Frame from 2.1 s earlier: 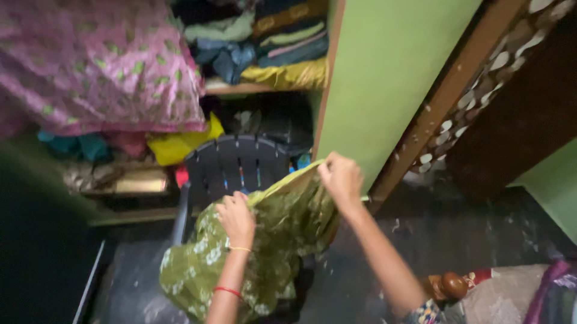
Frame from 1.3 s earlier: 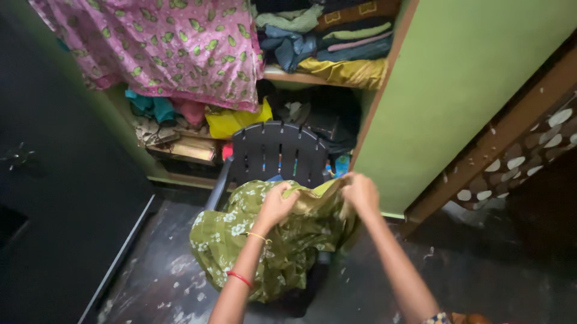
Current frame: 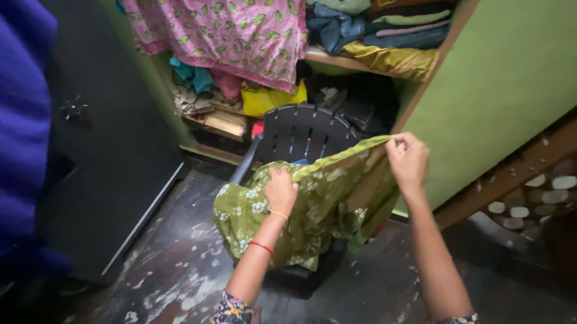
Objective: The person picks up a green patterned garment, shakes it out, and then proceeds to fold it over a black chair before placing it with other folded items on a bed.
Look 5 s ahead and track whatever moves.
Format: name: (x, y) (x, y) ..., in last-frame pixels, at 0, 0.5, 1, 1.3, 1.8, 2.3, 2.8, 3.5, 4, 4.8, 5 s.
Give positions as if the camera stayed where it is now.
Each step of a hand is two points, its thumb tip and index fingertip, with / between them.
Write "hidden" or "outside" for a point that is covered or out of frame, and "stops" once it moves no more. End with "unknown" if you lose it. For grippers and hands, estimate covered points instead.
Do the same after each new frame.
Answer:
green floral garment: (302, 209) (287, 207) (264, 199) (276, 191) (282, 189) (262, 201) (276, 191) (260, 194) (277, 174) (274, 183) (275, 175)
left hand: (295, 183)/(284, 172) (322, 167)/(318, 168) (328, 165)/(318, 154) (290, 162)/(287, 147) (256, 160)/(256, 160) (295, 168)/(294, 171) (274, 178)/(272, 174) (276, 161)/(275, 150) (232, 135)/(232, 137) (288, 173)/(289, 171) (288, 219)/(292, 214)
right hand: (392, 140)/(392, 140) (357, 126)/(362, 128) (344, 137)/(350, 138) (363, 123)/(366, 127) (391, 113)/(394, 116) (300, 174)/(296, 167) (343, 92)/(344, 92) (284, 160)/(288, 160) (347, 105)/(355, 106) (339, 102)/(341, 99) (340, 84)/(344, 84)

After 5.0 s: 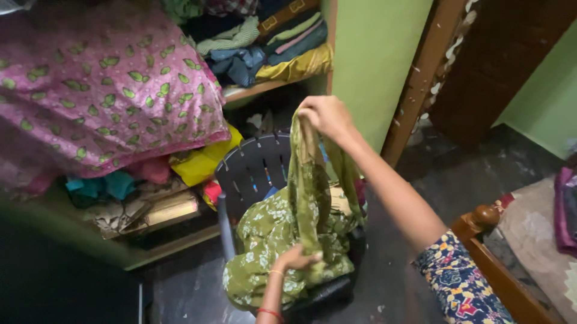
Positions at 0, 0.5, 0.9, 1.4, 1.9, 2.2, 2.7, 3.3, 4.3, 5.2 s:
green floral garment: (288, 229) (280, 240) (292, 248) (301, 264) (309, 261) (304, 270) (300, 271) (302, 277) (291, 288) (303, 252)
left hand: (320, 257)/(316, 249) (366, 275)/(367, 284) outside outside outside outside outside (369, 301)/(382, 307) outside (376, 298)/(375, 286)
right hand: (301, 112)/(301, 110) (358, 201)/(361, 194) (424, 253)/(427, 252) outside/(568, 320) outside outside outside outside (423, 320)/(421, 313) outside

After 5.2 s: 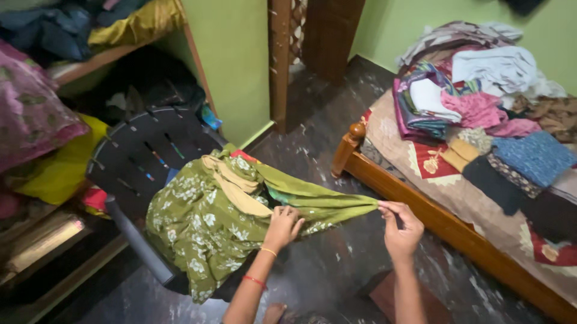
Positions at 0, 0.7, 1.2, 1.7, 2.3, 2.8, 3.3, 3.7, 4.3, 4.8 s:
green floral garment: (225, 212) (225, 219) (222, 216) (224, 218) (234, 221) (234, 220) (237, 215) (226, 219) (221, 228) (218, 226)
left hand: (303, 222)/(299, 213) (304, 210)/(306, 204) (304, 224)/(301, 218) (297, 236)/(293, 223) (285, 242)/(281, 238) (283, 239)/(280, 235) (278, 221)/(277, 216) (277, 207)/(276, 204) (326, 224)/(316, 220) (300, 229)/(297, 214)
right hand: (384, 209)/(382, 204) (400, 237)/(400, 232) (423, 225)/(423, 219) (440, 202)/(438, 197) (444, 180)/(446, 177) (435, 175)/(437, 171) (449, 178)/(451, 173) (454, 215)/(454, 211) (328, 231)/(326, 216) (327, 217)/(327, 214)

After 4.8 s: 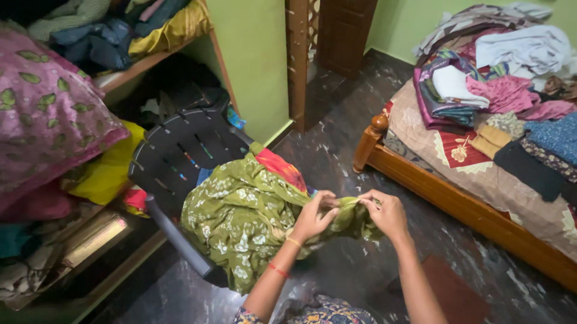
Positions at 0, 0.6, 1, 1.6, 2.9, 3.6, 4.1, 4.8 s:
green floral garment: (257, 214) (261, 215) (257, 211) (270, 210) (267, 212) (259, 216) (257, 218) (265, 217)
left hand: (337, 212)/(332, 198) (329, 224)/(329, 215) (298, 206)/(298, 201) (314, 201)/(315, 198) (284, 221)/(280, 212) (329, 201)/(327, 195) (335, 211)/(330, 190) (277, 213)/(277, 204)
right hand: (362, 200)/(362, 197) (376, 193)/(376, 187) (380, 200)/(379, 195) (394, 221)/(393, 216) (377, 164)/(377, 159) (358, 205)/(353, 190) (350, 192)/(346, 188) (368, 166)/(364, 161)

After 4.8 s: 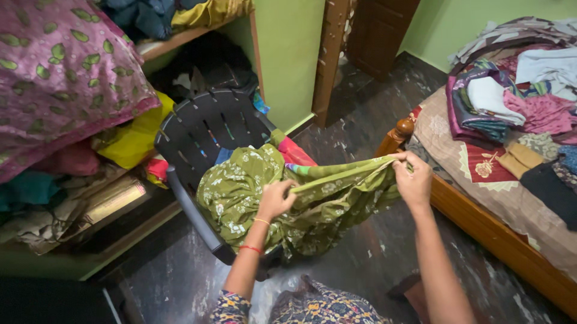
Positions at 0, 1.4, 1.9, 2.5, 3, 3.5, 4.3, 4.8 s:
green floral garment: (284, 198) (284, 192) (283, 192) (283, 192) (283, 195) (285, 198) (299, 211) (279, 201)
left hand: (295, 196)/(296, 187) (326, 201)/(332, 191) (338, 222)/(336, 207) (315, 189)/(322, 188) (331, 221)/(332, 204) (317, 240)/(310, 235) (304, 191)/(303, 182) (368, 206)/(373, 199)
right hand: (396, 161)/(392, 156) (398, 167)/(393, 162) (400, 164)/(396, 159) (399, 161)/(395, 155) (400, 159)/(397, 153) (387, 135)/(385, 129) (443, 199)/(442, 192) (369, 211)/(364, 196)

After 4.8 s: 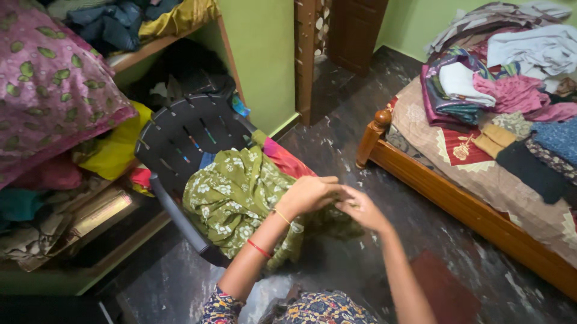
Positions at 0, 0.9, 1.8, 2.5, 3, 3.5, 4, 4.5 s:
green floral garment: (252, 202) (264, 206) (262, 201) (261, 201) (264, 200) (270, 201) (278, 200) (282, 203)
left hand: (336, 200)/(340, 192) (312, 214)/(315, 210) (318, 219)/(320, 210) (339, 204)/(325, 187) (320, 215)/(316, 212) (314, 222)/(312, 219) (268, 206)/(263, 204) (277, 209)/(276, 208)
right hand: (342, 205)/(337, 191) (360, 155)/(353, 152) (361, 152)/(354, 149) (357, 148)/(350, 144) (367, 145)/(360, 140) (361, 139)/(355, 135) (370, 131)/(365, 125) (400, 136)/(396, 129)

